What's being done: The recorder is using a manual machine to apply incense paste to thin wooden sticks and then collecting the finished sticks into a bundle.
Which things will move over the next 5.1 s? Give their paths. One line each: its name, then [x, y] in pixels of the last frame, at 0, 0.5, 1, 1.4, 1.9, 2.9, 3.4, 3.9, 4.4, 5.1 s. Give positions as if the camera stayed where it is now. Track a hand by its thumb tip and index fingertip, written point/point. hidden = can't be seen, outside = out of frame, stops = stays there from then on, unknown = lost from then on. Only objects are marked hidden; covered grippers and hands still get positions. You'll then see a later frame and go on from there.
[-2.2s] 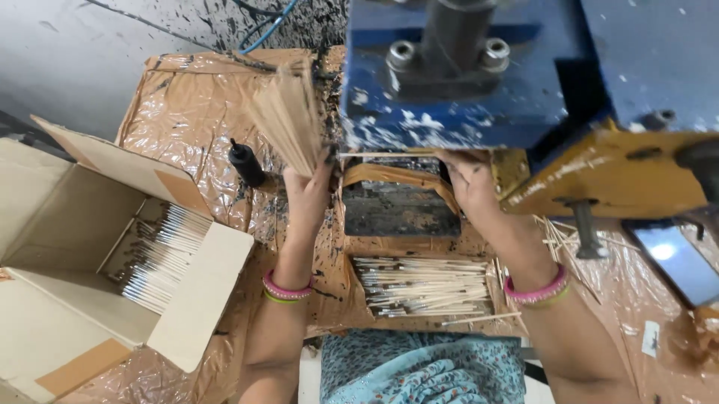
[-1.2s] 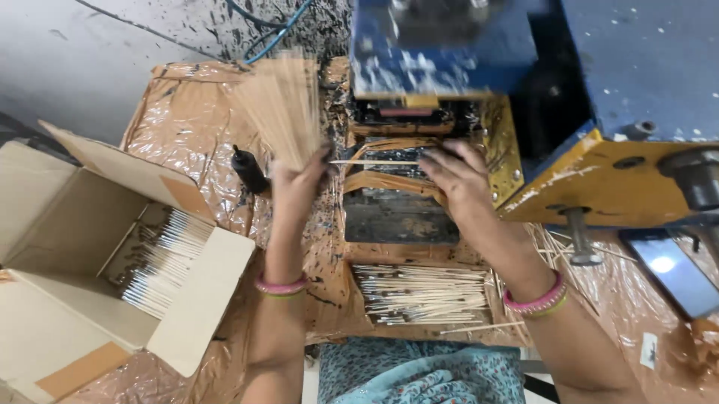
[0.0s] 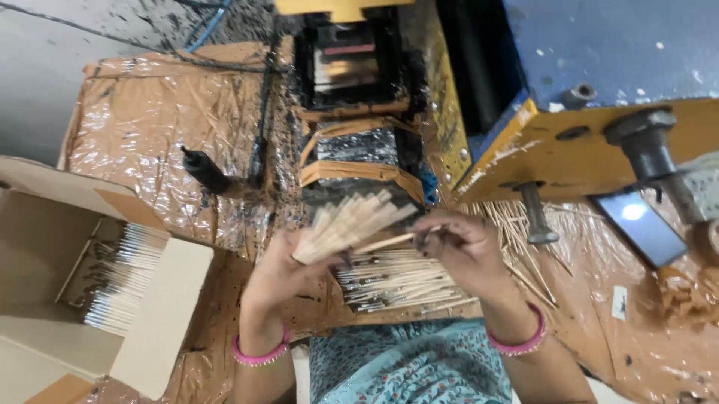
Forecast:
bundle of thin wooden sticks: [343, 228] [255, 110] [228, 153] [355, 239] [245, 104] [309, 233] [232, 114] [258, 120] [240, 285] [264, 98]
thin wooden stick: [388, 241] [354, 151] [382, 163] hidden hidden hidden hidden hidden hidden hidden
thin wooden stick: hidden hidden hidden [413, 235] [346, 148] hidden hidden hidden hidden hidden
thin wooden stick: hidden hidden hidden hidden hidden hidden [336, 147] [351, 140] hidden hidden
left hand: [332, 261]/[339, 244] [301, 143]/[304, 144] [279, 185]/[275, 175] [346, 260]/[352, 248] [288, 141]/[296, 138] [312, 245]/[315, 243] [283, 153]/[286, 157] [293, 147]/[301, 161] [273, 266]/[270, 261] [295, 131]/[303, 129]
right hand: [429, 240]/[420, 228] [424, 163]/[402, 146] [452, 179]/[457, 180] [443, 247]/[444, 213] [415, 152]/[393, 138] [476, 228]/[476, 207] [406, 156]/[383, 142] [413, 145]/[409, 136] [487, 224]/[508, 205] [413, 160]/[392, 145]

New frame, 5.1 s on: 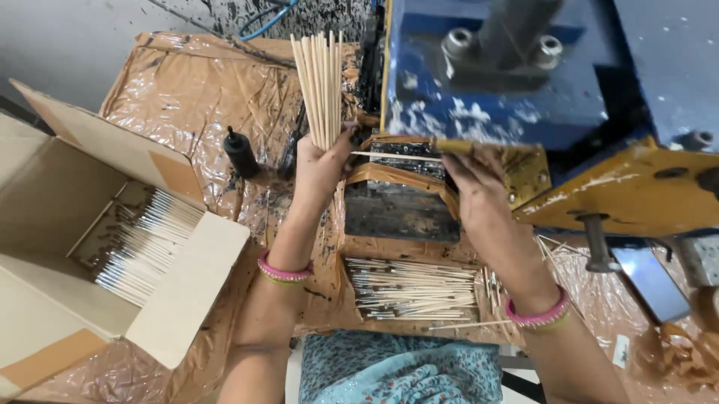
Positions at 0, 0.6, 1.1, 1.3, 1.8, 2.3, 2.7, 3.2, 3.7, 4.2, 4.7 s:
bundle of thin wooden sticks: [320, 92] [256, 185] [351, 209] [293, 115] [306, 110] [249, 259] [303, 179] [301, 98] [249, 211] [297, 184] [301, 100]
thin wooden stick: hidden hidden [431, 230] [393, 168] [395, 154] hidden hidden hidden hidden hidden hidden
thin wooden stick: hidden hidden hidden hidden hidden hidden hidden hidden hidden [399, 214] [359, 150]
left hand: [345, 130]/[352, 129] [290, 201]/[296, 199] [353, 237]/[361, 217] [329, 160]/[329, 164] [335, 147]/[341, 157] [290, 251]/[290, 245] [329, 201]/[332, 202] [341, 144]/[338, 150] [286, 222]/[291, 215] [319, 211]/[325, 195] [341, 145]/[343, 144]
right hand: [463, 176]/[445, 158] [549, 226]/[548, 222] [475, 240]/[470, 224] [452, 179]/[443, 165] [455, 173]/[445, 158] [534, 251]/[552, 235] [459, 227]/[457, 207] [462, 188]/[454, 168] [545, 232]/[548, 243] [452, 221]/[449, 206] [462, 187]/[453, 172]

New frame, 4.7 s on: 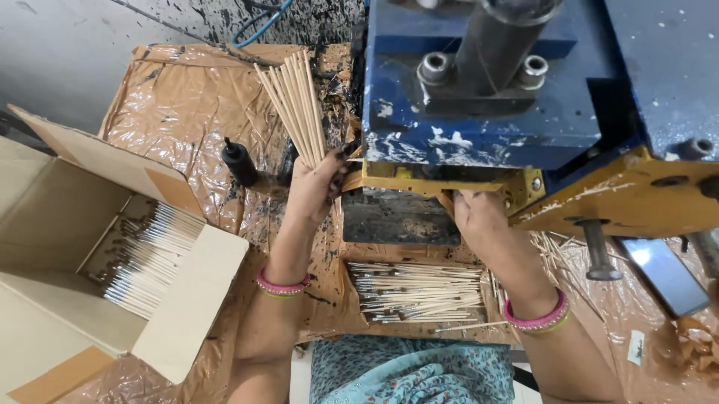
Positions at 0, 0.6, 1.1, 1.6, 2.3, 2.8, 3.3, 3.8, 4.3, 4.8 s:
bundle of thin wooden sticks: [297, 112] [247, 235] [290, 148] [307, 114] [357, 261] [300, 105] [297, 143] [337, 273] [292, 102] [288, 123]
thin wooden stick: hidden hidden [387, 193] [361, 161] hidden hidden hidden hidden hidden hidden
left hand: [338, 154]/[340, 153] [277, 238]/[278, 227] [315, 189]/[320, 185] [343, 156]/[345, 152] [340, 274]/[348, 271] [333, 149]/[336, 154] [328, 173]/[330, 187] [337, 275]/[342, 269] [331, 150]/[335, 152] [331, 160]/[335, 156]
right hand: [462, 192]/[452, 178] [551, 245]/[568, 226] [454, 202]/[444, 188] [462, 193]/[456, 184] [488, 247]/[506, 226] [440, 178]/[422, 160] [454, 173]/[442, 163] [448, 272]/[452, 230] [444, 165]/[427, 147] [452, 159]/[444, 149]

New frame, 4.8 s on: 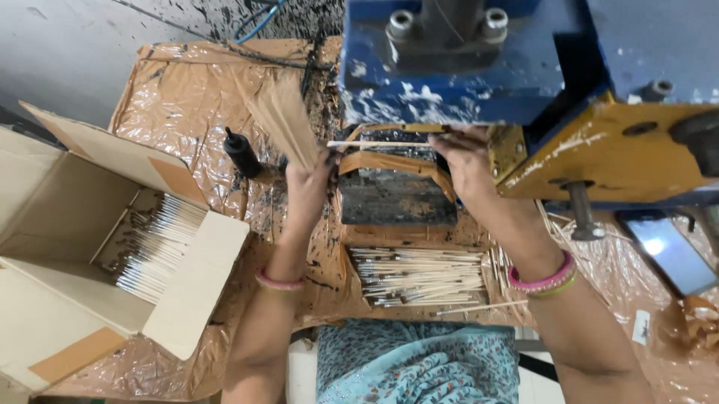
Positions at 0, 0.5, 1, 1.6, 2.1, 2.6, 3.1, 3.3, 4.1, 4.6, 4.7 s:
bundle of thin wooden sticks: [285, 123] [324, 279] [277, 93] [273, 143] [354, 263] [301, 98] [274, 129] [244, 218] [302, 99] [302, 164] [292, 186]
thin wooden stick: hidden hidden [370, 144] [389, 158] hidden hidden hidden hidden hidden hidden hidden
thin wooden stick: hidden hidden hidden hidden [415, 248] [390, 147] [389, 160] hidden hidden hidden hidden
thin wooden stick: hidden hidden hidden hidden hidden hidden hidden hidden [385, 149] [381, 159] [422, 170]
left hand: [329, 159]/[333, 154] [324, 284]/[328, 275] [322, 141]/[324, 140] [313, 168]/[325, 161] [350, 260]/[344, 264] [336, 140]/[334, 149] [316, 163]/[326, 151] [281, 222]/[291, 231] [331, 144]/[331, 150] [313, 184]/[317, 171] [294, 227]/[298, 222]
right hand: [447, 151]/[438, 142] [465, 250]/[467, 218] [437, 155]/[417, 140] [463, 172]/[451, 161] [451, 250]/[447, 213] [448, 156]/[434, 139] [466, 182]/[459, 169] [554, 229]/[559, 207] [443, 156]/[426, 140] [458, 171]/[447, 160] [510, 205]/[504, 194]

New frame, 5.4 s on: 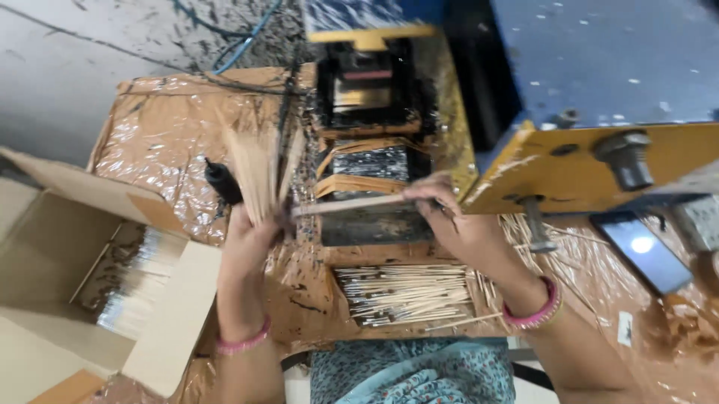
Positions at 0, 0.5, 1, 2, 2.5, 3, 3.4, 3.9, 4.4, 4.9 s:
bundle of thin wooden sticks: [261, 174] [267, 125] [237, 230] [268, 130] [247, 234] [290, 214] [266, 125] [234, 209] [354, 267] [276, 123]
thin wooden stick: [354, 203] [320, 170] hidden hidden hidden hidden hidden hidden hidden hidden
thin wooden stick: hidden hidden hidden hidden hidden [372, 221] [380, 201] [391, 176] hidden hidden
thin wooden stick: hidden hidden hidden hidden hidden hidden hidden hidden [389, 260] [359, 166]
left hand: [284, 213]/[290, 209] [303, 162]/[305, 171] [264, 247]/[270, 261] [304, 165]/[306, 184] [275, 253]/[279, 239] [313, 235]/[315, 236] [311, 162]/[311, 172] [277, 225]/[279, 202] [345, 284]/[336, 286] [309, 162]/[310, 172]
right hand: [419, 205]/[410, 194] [430, 191]/[425, 185] [529, 229]/[536, 221] [431, 192]/[423, 181] [527, 222]/[530, 214] [427, 223]/[424, 212] [440, 182]/[431, 170] [482, 212]/[480, 206] [418, 259]/[412, 251] [427, 178]/[407, 164]

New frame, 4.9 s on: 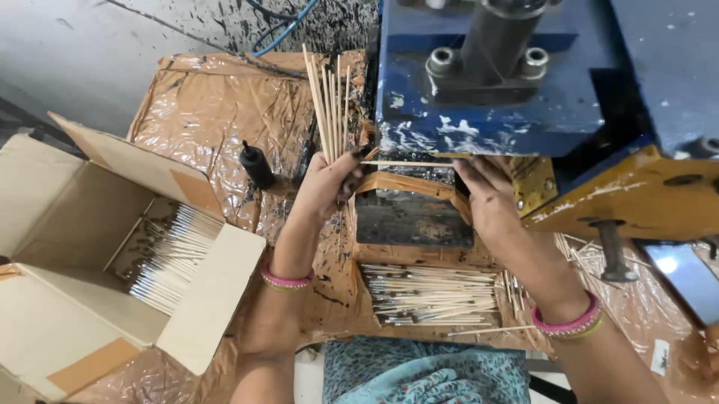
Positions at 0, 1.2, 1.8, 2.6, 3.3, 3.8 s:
bundle of thin wooden sticks: [329, 110] [303, 138] [317, 114] [331, 203] [318, 119] [297, 274]
thin wooden stick: hidden [395, 181] [406, 157] hidden hidden hidden
thin wooden stick: hidden hidden hidden [415, 230] [394, 153] hidden
left hand: [356, 154]/[356, 164] [332, 174]/[339, 185] [351, 150]/[355, 171] [339, 239]/[346, 242] [344, 154]/[351, 171] [310, 260]/[299, 272]
right hand: [477, 185]/[459, 168] [454, 204]/[444, 190] [475, 170]/[472, 165] [475, 235]/[474, 223] [469, 174]/[466, 169] [537, 241]/[586, 226]

